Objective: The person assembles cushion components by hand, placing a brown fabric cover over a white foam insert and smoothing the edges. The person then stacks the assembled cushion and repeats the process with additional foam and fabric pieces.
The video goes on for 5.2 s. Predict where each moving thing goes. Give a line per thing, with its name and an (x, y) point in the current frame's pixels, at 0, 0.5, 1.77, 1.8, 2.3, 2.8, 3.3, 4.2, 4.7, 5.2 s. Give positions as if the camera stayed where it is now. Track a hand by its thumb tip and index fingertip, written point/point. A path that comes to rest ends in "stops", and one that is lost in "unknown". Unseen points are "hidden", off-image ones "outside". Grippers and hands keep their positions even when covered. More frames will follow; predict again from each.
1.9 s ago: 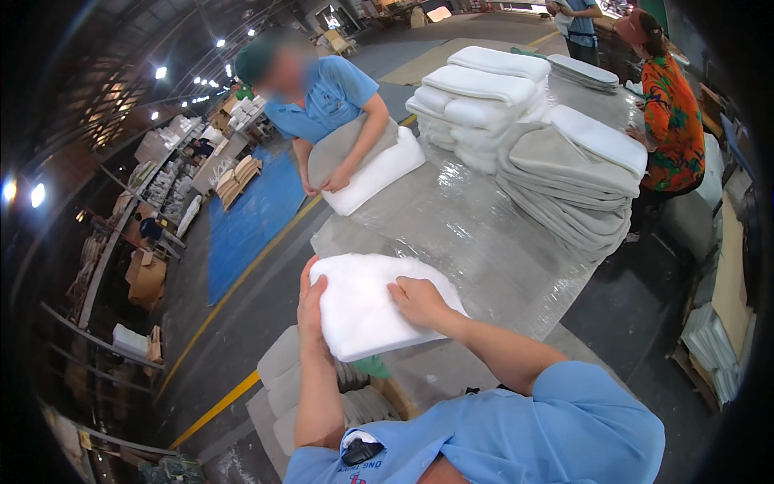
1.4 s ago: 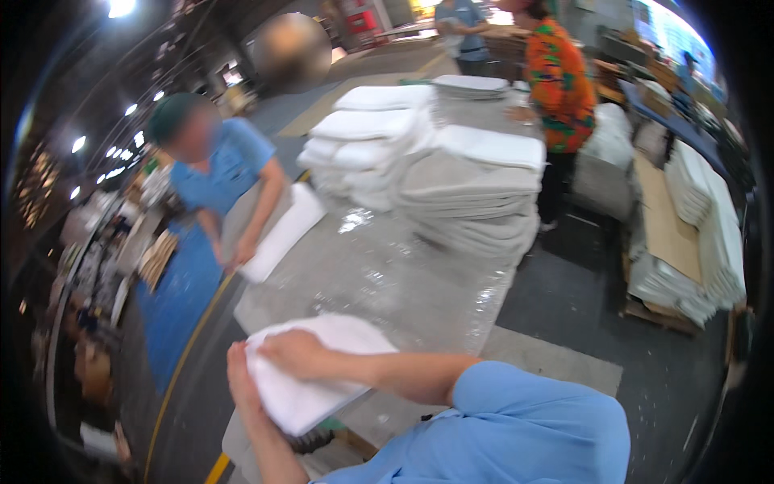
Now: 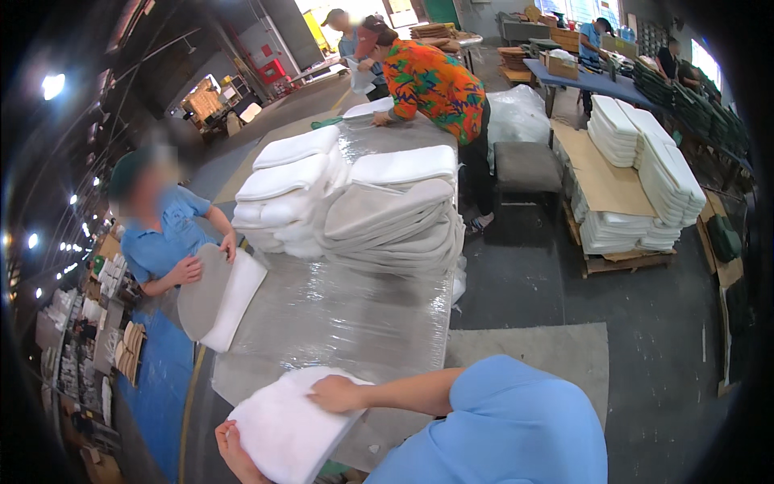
white foam cushion insert: (294, 423) (302, 423) (305, 417) (304, 420) (310, 414) (311, 412) (314, 409) (304, 421) (306, 421) (310, 418)
left hand: (231, 424)/(232, 417) (234, 421)/(237, 410) (249, 400)/(252, 386) (249, 400)/(252, 387) (244, 405)/(247, 393) (247, 400)/(251, 387) (249, 399)/(253, 386) (244, 414)/(249, 402) stops
right hand: (302, 399)/(312, 398) (244, 421)/(254, 416) (283, 365)/(295, 367) (279, 367)/(290, 368) (280, 413)/(286, 409) (276, 401)/(285, 396) (271, 395)/(279, 392) (318, 409)/(322, 408) (306, 409)/(318, 406) (285, 403)/(299, 402)

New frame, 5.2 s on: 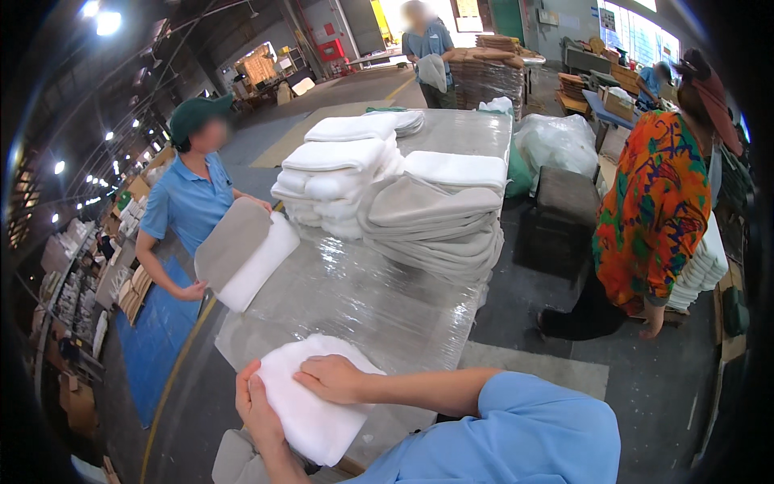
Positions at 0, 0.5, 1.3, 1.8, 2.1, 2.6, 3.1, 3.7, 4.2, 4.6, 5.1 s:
white foam cushion insert: (318, 398) (318, 396) (314, 397) (311, 398) (315, 399) (310, 396) (303, 399) (299, 399) (314, 430) (320, 438) (336, 396)
left hand: (251, 377)/(258, 365) (251, 382)/(257, 371) (244, 395)/(249, 383) (244, 389)/(250, 379) (245, 390)/(250, 379) (241, 382)/(249, 373) (238, 381)/(245, 372) (238, 383)/(247, 374) (256, 444)/(245, 425) (278, 473)/(268, 459) (349, 448)/(318, 436)
right hand: (296, 379)/(309, 381) (290, 380)/(288, 372) (290, 430)/(301, 421) (304, 407)/(316, 404) (294, 410)/(303, 407) (301, 411)/(298, 407) (304, 412)/(308, 408) (309, 408)/(315, 405) (365, 368)/(374, 377) (366, 398)/(372, 405) (353, 360)/(364, 372)

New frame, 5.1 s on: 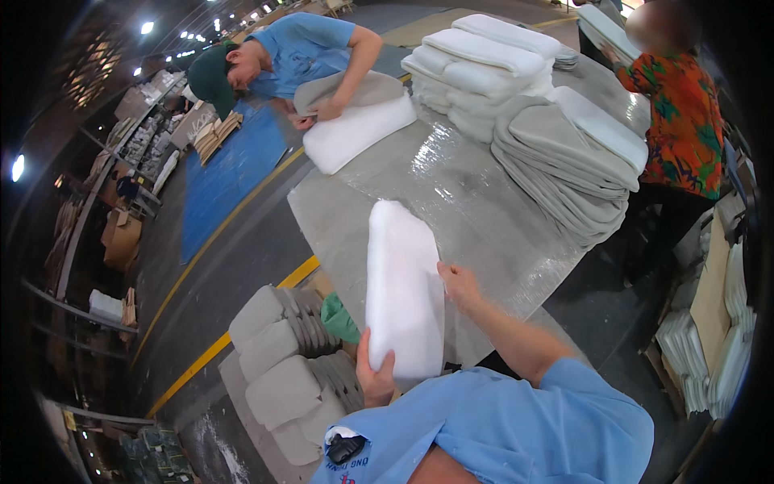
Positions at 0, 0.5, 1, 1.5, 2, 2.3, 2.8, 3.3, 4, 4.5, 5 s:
white foam cushion insert: (405, 292) (410, 296) (418, 292) (414, 295) (422, 288) (420, 285) (415, 290) (429, 287) (419, 292) (422, 293) (423, 286)
left hand: (393, 353)/(368, 327) (384, 280)/(378, 261) (403, 270)/(399, 238) (394, 275)/(391, 244) (410, 267)/(404, 234) (407, 264)/(401, 234) (411, 264)/(405, 234) (422, 262)/(415, 232) (413, 268)/(405, 240) (410, 265)/(403, 237) (418, 257)/(408, 233)
right hand: (438, 261)/(443, 278) (426, 260)/(429, 274) (414, 264)/(421, 272) (417, 242)/(420, 255) (433, 253)/(436, 262) (412, 245)/(417, 254) (433, 252)/(435, 261) (419, 227)/(421, 236) (417, 242)/(416, 247) (415, 251)/(416, 256) (422, 253)/(422, 257)

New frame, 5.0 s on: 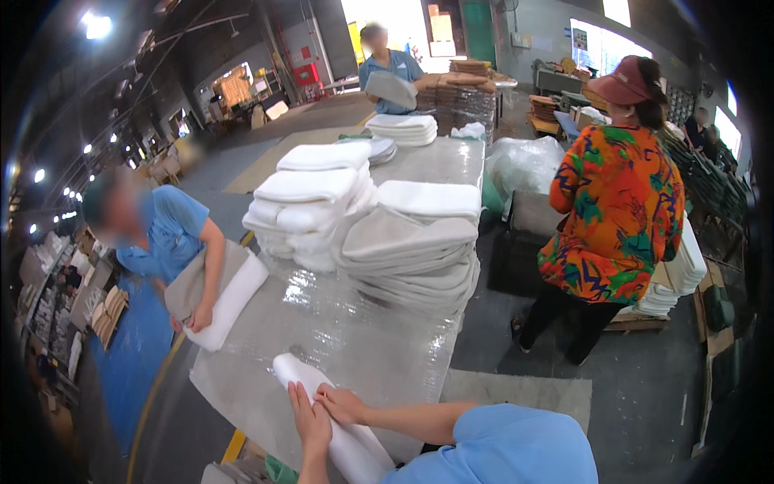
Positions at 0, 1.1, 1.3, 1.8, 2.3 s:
left hand: (316, 400)/(300, 382) (311, 393)/(303, 377) (304, 408)/(296, 393) (311, 409)/(296, 390) (329, 391)/(312, 373)
right hand: (321, 393)/(323, 396) (352, 393)/(360, 398) (335, 406)/(339, 409) (341, 427)/(343, 424) (378, 406)/(379, 414)

